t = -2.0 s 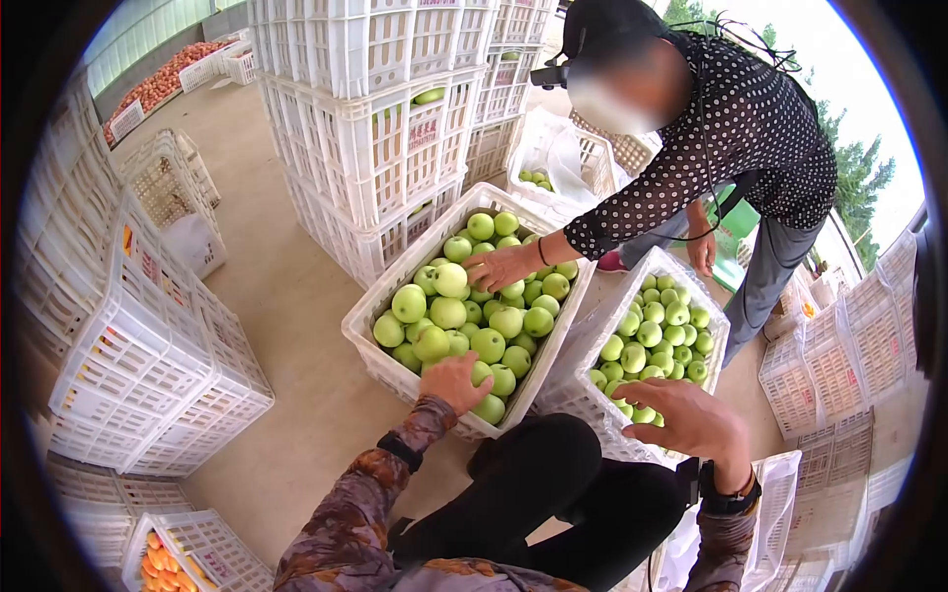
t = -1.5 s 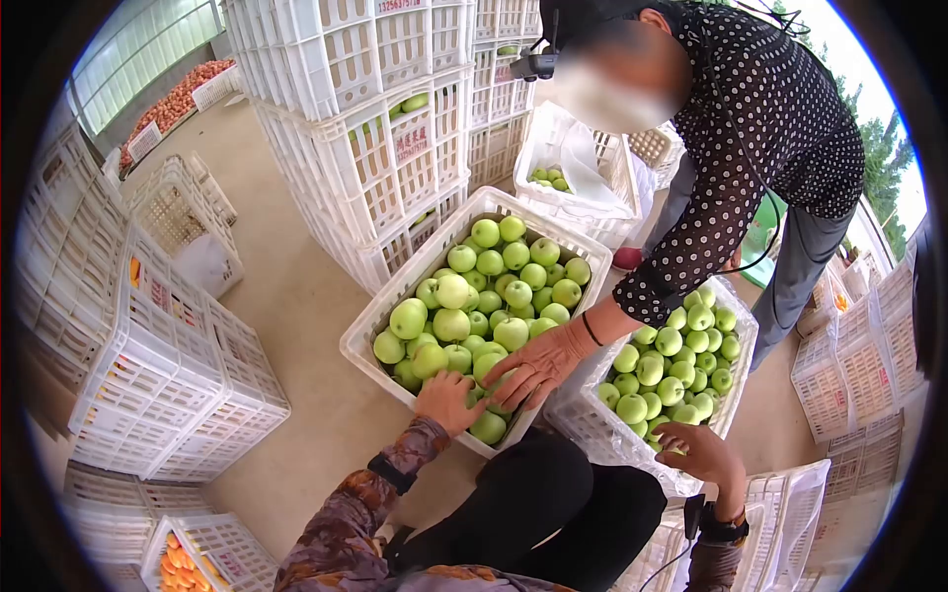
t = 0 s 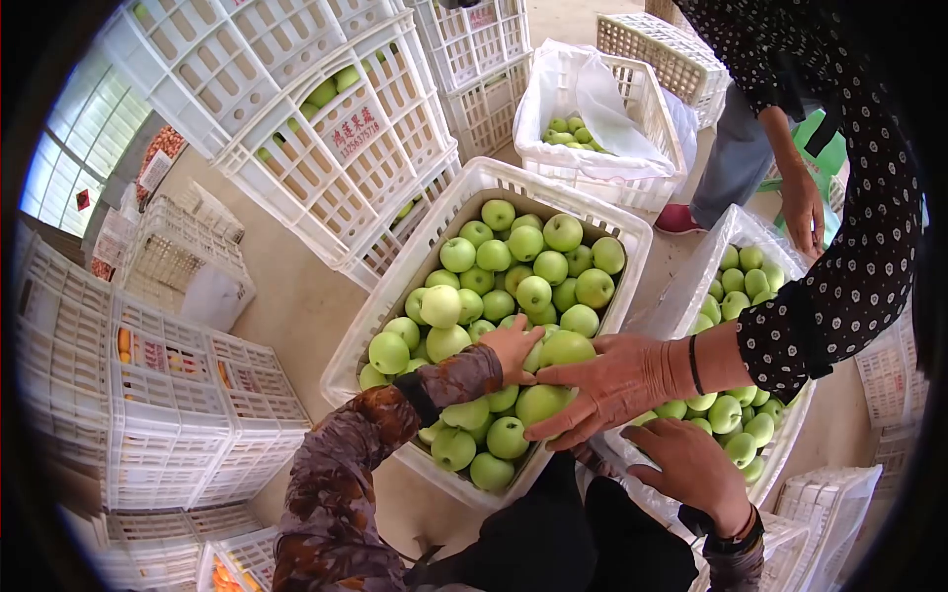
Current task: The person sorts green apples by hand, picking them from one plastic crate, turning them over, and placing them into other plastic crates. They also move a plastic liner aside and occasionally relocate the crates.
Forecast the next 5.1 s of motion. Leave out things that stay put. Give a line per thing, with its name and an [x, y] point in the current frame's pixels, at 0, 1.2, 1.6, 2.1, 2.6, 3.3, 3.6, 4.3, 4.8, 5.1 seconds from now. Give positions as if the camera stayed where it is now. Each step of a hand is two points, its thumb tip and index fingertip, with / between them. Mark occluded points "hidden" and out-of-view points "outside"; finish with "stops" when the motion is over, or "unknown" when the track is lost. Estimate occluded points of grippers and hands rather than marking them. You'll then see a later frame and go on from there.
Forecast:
pale green apple: [530, 352] [426, 431] [426, 443] [422, 437] stops
pale green apple: [440, 305] [440, 305] [440, 305] [440, 305] [466, 304] [493, 343] [474, 347] [446, 362] stops
left hand: [529, 377]/[540, 331] [430, 452]/[442, 412] [438, 458]/[428, 415] [442, 453]/[417, 414] [478, 320]/[473, 303] [488, 366]/[501, 325] [469, 371]/[492, 327] [451, 385]/[460, 341] [452, 390]/[458, 343] [449, 392]/[459, 344]
right hand: [635, 477]/[629, 438] [509, 430]/[504, 380] [503, 419]/[514, 369] [492, 441]/[499, 392] [505, 437]/[512, 384] [541, 355]/[541, 345] [547, 400]/[534, 366] [518, 400]/[533, 367] [511, 385]/[531, 374] [510, 380]/[532, 371]

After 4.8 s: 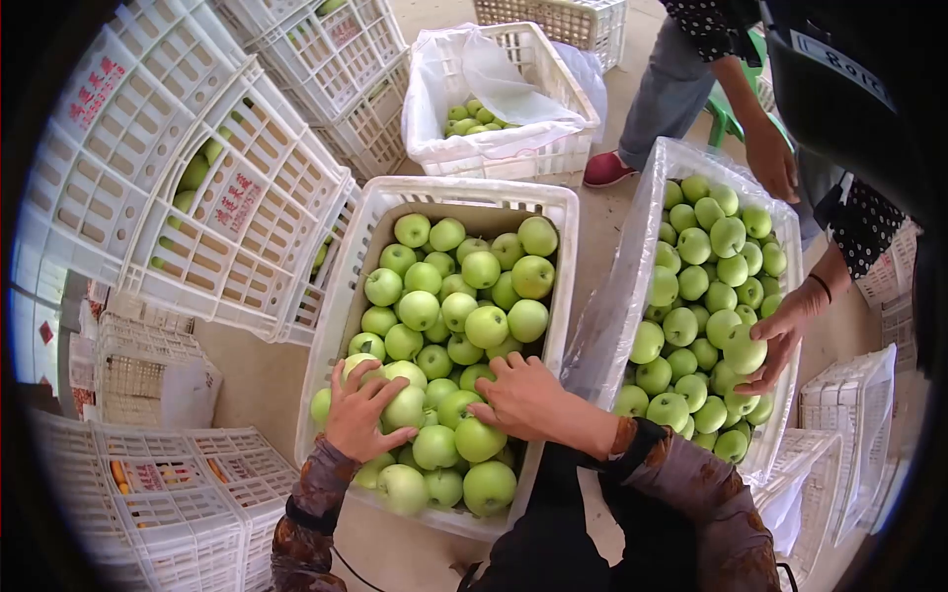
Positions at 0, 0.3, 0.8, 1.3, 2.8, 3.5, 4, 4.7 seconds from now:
right hand: [471, 411]/[490, 390] [468, 406]/[490, 387] [460, 418]/[486, 396] [463, 452]/[490, 414] stops

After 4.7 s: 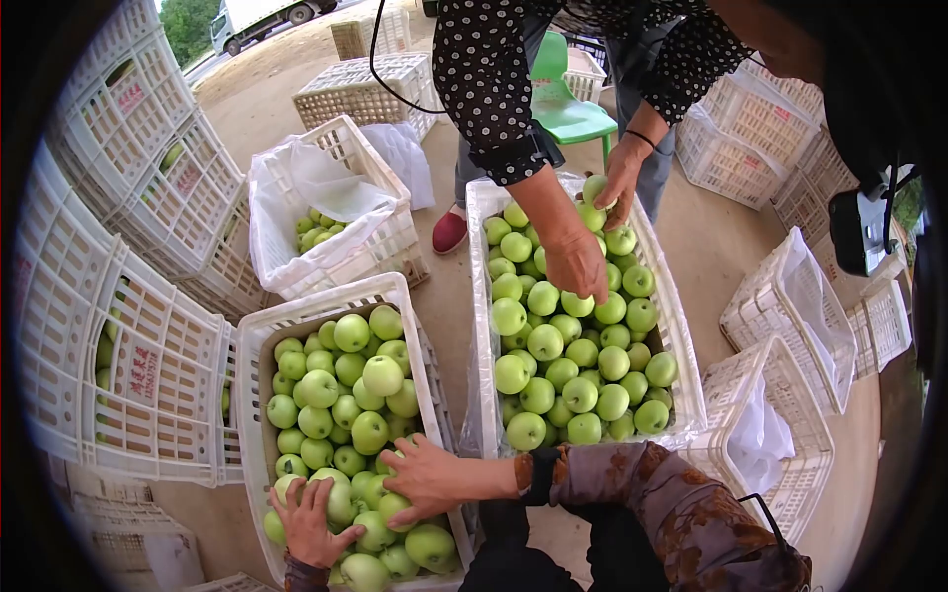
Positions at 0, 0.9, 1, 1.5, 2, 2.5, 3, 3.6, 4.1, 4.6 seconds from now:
pale green apple: hidden [339, 502] [339, 503] [339, 501] [339, 502] [338, 501] [339, 501] [332, 497] [331, 449] [320, 454]
pale green apple: [382, 376] [382, 376] [382, 376] [382, 376] [382, 376] [382, 376] [382, 376] [382, 376] [377, 378] [338, 374]
right hand: [395, 523]/[399, 483] [400, 481]/[400, 448] [443, 426]/[452, 397] [609, 262]/[616, 257] [558, 466]/[541, 441] [626, 271]/[612, 242] [599, 270]/[581, 233] [575, 327]/[558, 296] [394, 390]/[360, 363] [335, 390]/[326, 350]

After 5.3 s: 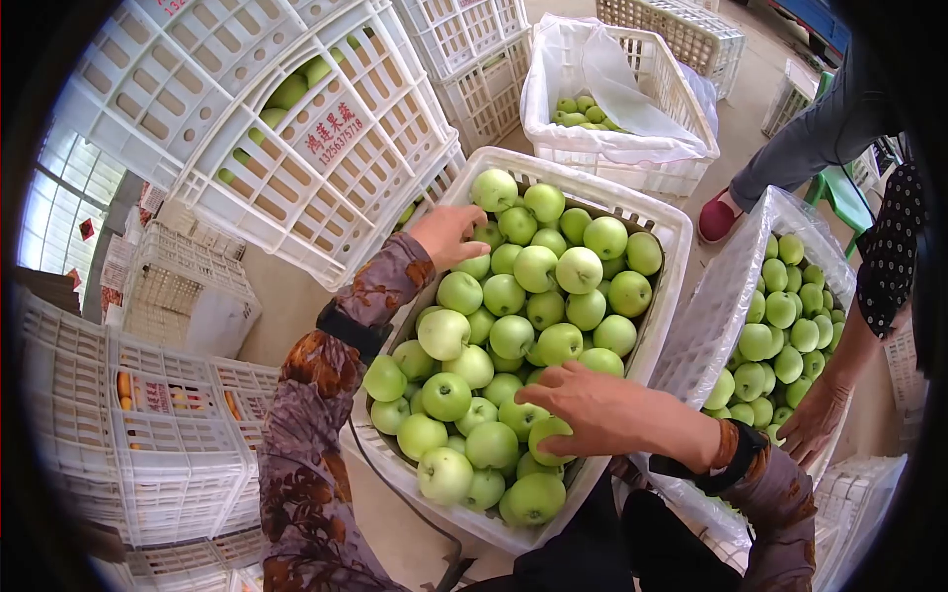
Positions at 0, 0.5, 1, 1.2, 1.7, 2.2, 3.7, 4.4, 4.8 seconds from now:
green apple: [551, 440] [571, 399] [622, 259] [625, 261] [625, 261] hidden hidden hidden hidden
large green apple: [536, 497] [536, 497] [536, 497] [536, 497] [564, 380] [583, 246] [603, 270] stops
left hand: [484, 250]/[477, 220] [476, 297]/[473, 262] [468, 275]/[463, 235] [464, 317]/[463, 264] [530, 298]/[550, 240] [529, 294]/[544, 246] [488, 275]/[498, 243] [476, 375]/[501, 328] [445, 441]/[443, 403]
right hand: [555, 442]/[525, 400] [581, 421]/[558, 379] [630, 275]/[626, 234] [551, 367]/[541, 342] [538, 507]/[518, 492] [570, 257]/[586, 217] [555, 345]/[559, 340] [784, 380]/[783, 348] [808, 400]/[813, 353]

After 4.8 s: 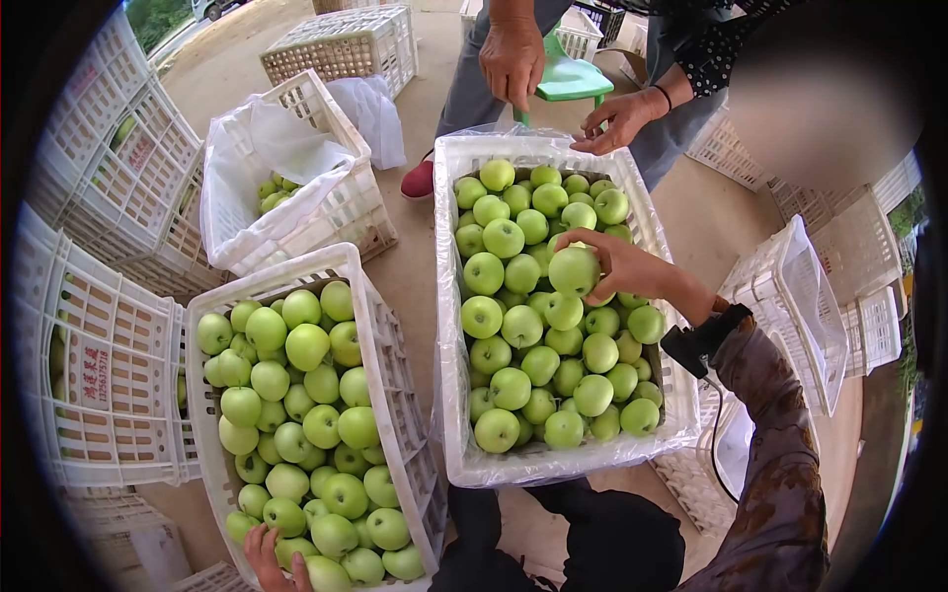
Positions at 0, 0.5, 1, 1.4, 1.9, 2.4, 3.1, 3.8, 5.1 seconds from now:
green apple: [573, 269] [341, 471] [312, 457] [312, 465] [312, 465] hidden hidden hidden hidden
green apple: hidden hidden [561, 271] [542, 254] [569, 254] [499, 236] [474, 240] hidden hidden
green apple: hidden hidden hidden hidden hidden hidden [480, 278] [291, 456] [284, 474]
left hand: [299, 552]/[273, 527] [293, 557]/[273, 534] [298, 550]/[273, 525] [358, 527]/[338, 485] [357, 539]/[344, 495] [364, 513]/[345, 471] [349, 528]/[332, 485] [258, 467]/[263, 451] [285, 521]/[261, 478]
right hand: [588, 302]/[561, 256] [357, 498]/[305, 466] [330, 474]/[310, 459] [545, 271]/[544, 250] [561, 252]/[548, 244] [508, 258]/[497, 214] [497, 279]/[476, 265] [278, 455]/[278, 431] [632, 285]/[616, 254]

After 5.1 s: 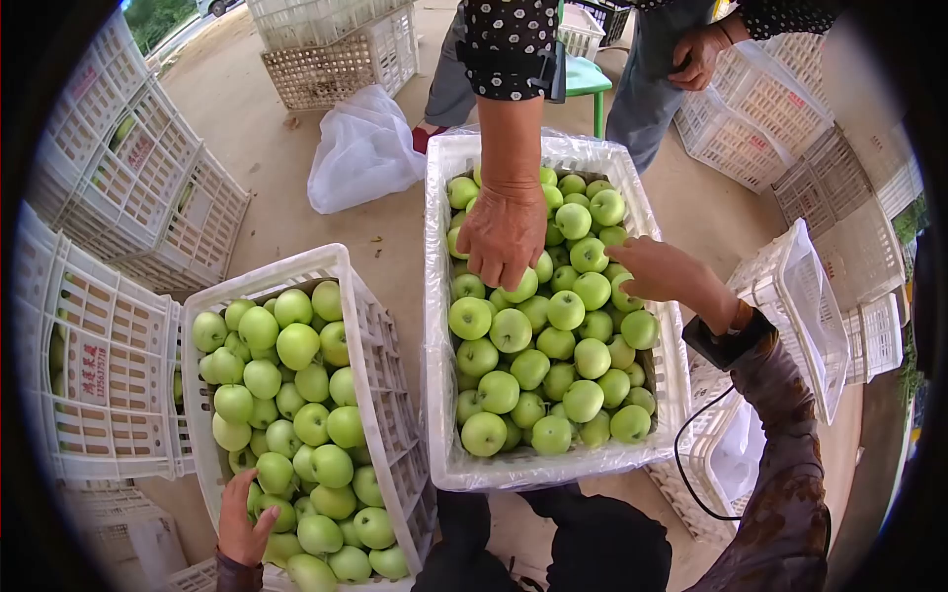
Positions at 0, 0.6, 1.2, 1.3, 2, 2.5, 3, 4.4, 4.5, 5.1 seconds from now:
pale green apple: [311, 574] [314, 571] [237, 471] [239, 470] [232, 445] [227, 427] stops
pale green apple: hidden hidden hidden hidden [300, 384] [303, 371] [243, 350] [322, 367] stops
green apple: hidden hidden hidden hidden [273, 414] [282, 399] [291, 391] [274, 460] [257, 445] [247, 443]
left hand: [274, 517]/[251, 475] [342, 584]/[293, 554] [236, 485]/[204, 457] [237, 492]/[209, 466] [252, 430]/[223, 389] [287, 425]/[265, 384] [298, 416]/[279, 374] [284, 486]/[251, 450] [271, 477]/[235, 440] [294, 525]/[264, 490]
right hand: [626, 289]/[610, 257] [426, 502]/[392, 487] [306, 473]/[287, 463] [292, 464]/[270, 455] [337, 398]/[317, 385] [314, 382]/[306, 348] [224, 326]/[247, 341] [349, 464]/[304, 457] [342, 461]/[294, 442] [340, 488]/[309, 479]

